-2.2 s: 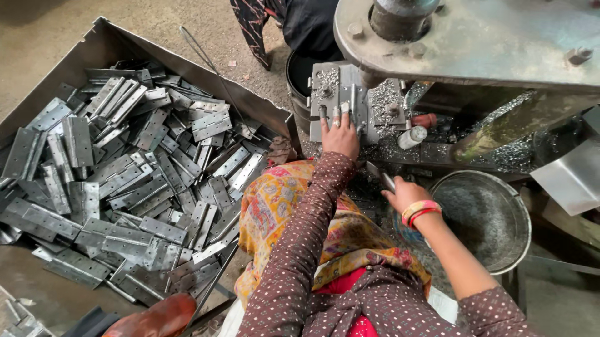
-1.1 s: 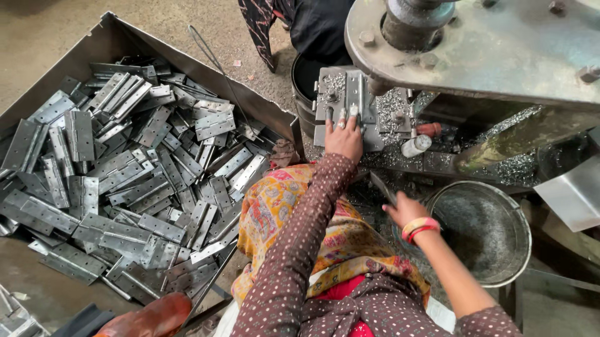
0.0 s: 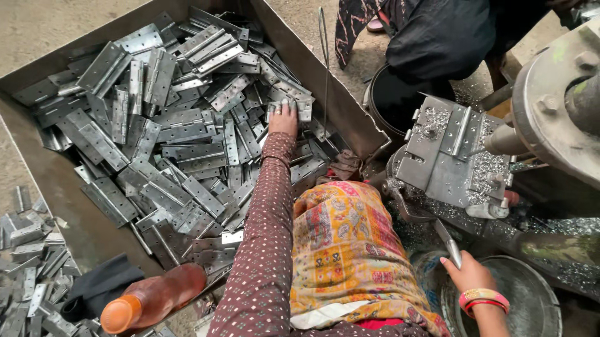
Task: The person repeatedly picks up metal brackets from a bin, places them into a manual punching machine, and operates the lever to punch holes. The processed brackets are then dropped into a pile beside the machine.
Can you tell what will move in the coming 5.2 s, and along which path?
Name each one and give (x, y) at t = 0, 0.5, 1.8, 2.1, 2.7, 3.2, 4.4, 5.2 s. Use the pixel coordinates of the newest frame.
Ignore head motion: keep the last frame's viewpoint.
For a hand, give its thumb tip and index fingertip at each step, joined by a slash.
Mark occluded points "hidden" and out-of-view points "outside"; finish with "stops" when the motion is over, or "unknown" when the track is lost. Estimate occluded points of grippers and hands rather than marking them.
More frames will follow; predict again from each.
metal press lever: (448, 243) (444, 235) (442, 232) (438, 235) (430, 241) (446, 231) (444, 232) (463, 246)
steel hinge bracket: (290, 105) (282, 152) (452, 163) (460, 154) (452, 151) (463, 142) (461, 131) (460, 191)
left hand: (292, 114)/(295, 101) (299, 160)/(294, 140) (444, 183)/(441, 171) (445, 182)/(442, 168) (443, 177)/(441, 166) (445, 179)/(441, 176) (444, 162)/(438, 160) (447, 212)/(448, 198)
right hand: (443, 259)/(459, 264) (439, 250)/(454, 253) (435, 249)/(449, 252) (432, 253)/(442, 257) (428, 253)/(441, 257) (441, 251)/(456, 252) (440, 248)/(456, 249) (475, 243)/(501, 239)

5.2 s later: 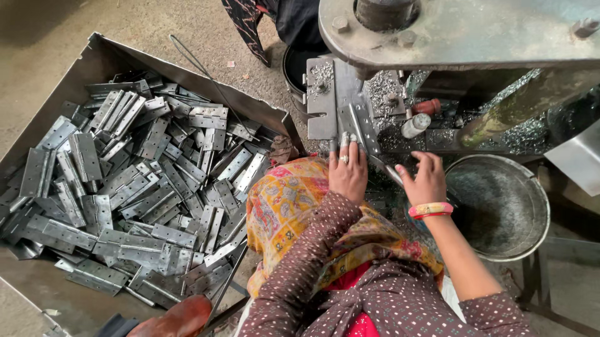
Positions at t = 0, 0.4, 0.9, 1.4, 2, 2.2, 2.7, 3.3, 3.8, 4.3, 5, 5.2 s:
steel hinge bracket: (359, 128) (364, 125) (348, 117) (350, 120) (349, 105) (348, 100) (347, 93) (344, 91) (347, 83) (345, 79) stops
left hand: (357, 151)/(355, 138) (363, 133)/(356, 124) (337, 132)/(335, 122) (356, 141)/(345, 122) (353, 130)/(347, 120) (350, 136)/(345, 129) (349, 125)/(345, 123) (349, 130)/(345, 124) (353, 122)/(352, 119) (348, 121)/(348, 121) (269, 130)/(261, 114) (221, 142)/(211, 131)
right hand: (398, 165)/(416, 151) (401, 167)/(421, 151) (399, 169)/(417, 154) (400, 168)/(416, 154) (384, 195)/(399, 189) (384, 193)/(397, 188) (387, 193)/(402, 193) (387, 186)/(400, 183) (388, 188)/(404, 182) (387, 188)/(403, 181) (393, 191)/(409, 185) (394, 195)/(409, 189)

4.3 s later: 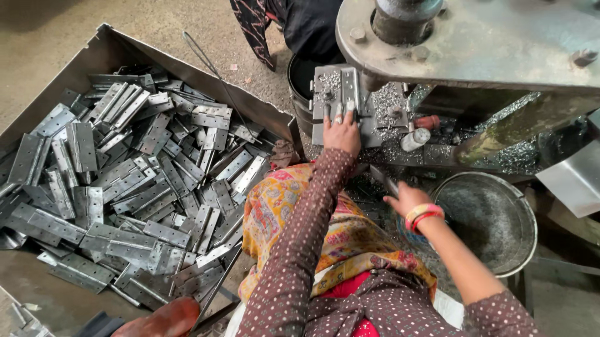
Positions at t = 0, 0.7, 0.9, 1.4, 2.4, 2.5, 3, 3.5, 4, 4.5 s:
steel hinge bracket: (216, 139) (216, 139) (211, 147) (217, 158) (359, 134) (356, 127) (356, 119) (352, 100) (354, 109) (358, 101)
left hand: (353, 131)/(352, 130) (276, 134)/(269, 118) (225, 143)/(216, 131) (224, 165)/(221, 158) (370, 167)/(356, 158) (365, 155)/(358, 152) (355, 153)/(351, 146) (352, 142)/(350, 135) (355, 146)/(351, 142) (358, 143)/(356, 140)
right hand: (386, 199)/(401, 193) (392, 202)/(406, 198) (392, 206)/(407, 201) (392, 204)/(408, 200) (382, 203)/(399, 198) (381, 202)/(398, 198) (383, 207)/(395, 204) (383, 201)/(398, 202) (385, 203)/(400, 202) (388, 201)/(403, 195)

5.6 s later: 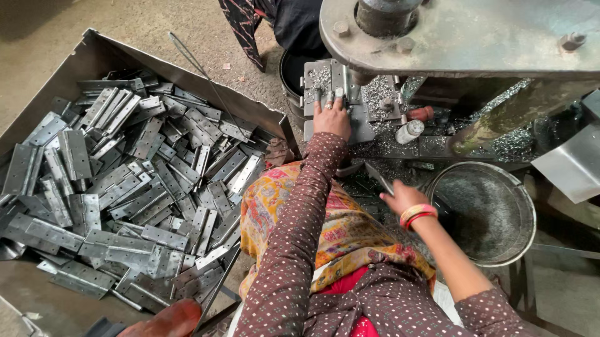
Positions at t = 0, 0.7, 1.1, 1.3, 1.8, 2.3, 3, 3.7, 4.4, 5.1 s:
metal press lever: (381, 180) (385, 175) (382, 176) (385, 177) (380, 183) (383, 187) (382, 181) (388, 189) (395, 182) (396, 183)
steel hinge bracket: (343, 85) (358, 119) (338, 125) (355, 121) (348, 110) (349, 101) (348, 84) stops
steel hinge bracket: (201, 159) (201, 159) (201, 159) (201, 159) (201, 159) (201, 159) (201, 159) (201, 159) (195, 161) (209, 168)
left hand: (342, 117)/(342, 117) (365, 134)/(362, 129) (352, 148)/(336, 137) (358, 145)/(351, 140) (350, 137)/(346, 129) (348, 136)/(344, 127) (353, 128)/(350, 124) (346, 128)/(347, 126) (216, 172)/(205, 155) (220, 178)/(213, 162)
right hand: (382, 192)/(396, 190) (383, 188)/(395, 181) (382, 192)/(397, 185) (383, 191)/(398, 185) (381, 196)/(393, 194) (383, 203)/(394, 200) (383, 198)/(395, 196) (384, 202)/(399, 197) (395, 198)/(411, 196) (395, 199)/(411, 195)

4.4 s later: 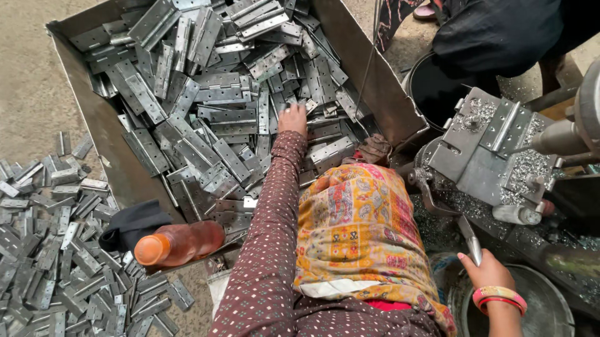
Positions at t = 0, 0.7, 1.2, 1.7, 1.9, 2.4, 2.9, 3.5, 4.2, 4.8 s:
metal press lever: (470, 240) (468, 241) (466, 237) (470, 239) (471, 238) (454, 232) (452, 239) (453, 237) (452, 234) (494, 249)
steel hinge bracket: (294, 105) (302, 120) (410, 146) (489, 183) (496, 173) (500, 158) (495, 145) (507, 134) (505, 125) (510, 200)
left hand: (303, 126)/(303, 104) (303, 134)/(306, 116) (397, 156)/(415, 153) (474, 222)/(459, 191) (480, 203)/(476, 186) (471, 187)/(469, 175) (474, 172)/(471, 164) (481, 171)/(478, 164) (477, 156)/(475, 151) (492, 220)/(493, 210)
right hand: (462, 255)/(476, 262) (459, 255)/(475, 260) (460, 252)/(475, 256) (459, 253)/(477, 255) (460, 250)/(477, 252) (446, 249)/(457, 253) (449, 249)/(461, 253) (448, 253)/(460, 254) (448, 248)/(460, 250) (506, 245)/(531, 243)

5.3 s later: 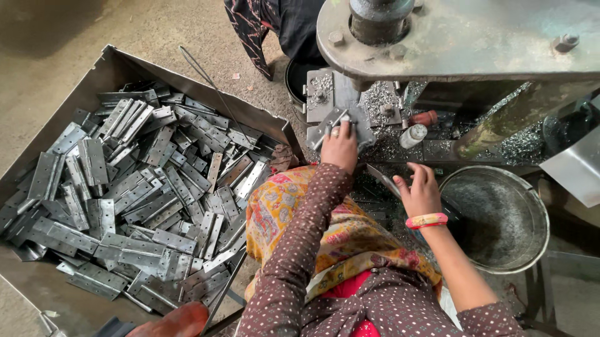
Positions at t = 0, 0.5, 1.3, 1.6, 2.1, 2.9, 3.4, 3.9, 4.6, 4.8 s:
steel hinge bracket: (331, 128) (352, 117) (347, 107) (347, 104) (347, 86) stops
brownish steel hinge bracket: (214, 169) (214, 169) (214, 169) (214, 169) (214, 169) (214, 169) (219, 160) (203, 171) (348, 137) (354, 127)
left hand: (351, 137)/(348, 120) (357, 143)/(351, 135) (351, 133)/(347, 132) (349, 143)/(346, 138) (352, 130)/(349, 130) (328, 128)/(327, 114) (219, 162)/(218, 161) (207, 176)/(201, 166) (357, 164)/(347, 148) (359, 155)/(351, 144)
right hand: (394, 176)/(410, 163) (390, 180)/(403, 168) (387, 206)/(402, 200) (382, 205)/(397, 195) (385, 199)/(399, 196) (390, 202)/(409, 198) (395, 198)/(411, 195) (392, 198)/(407, 194) (383, 197)/(399, 191) (384, 198)/(400, 192)

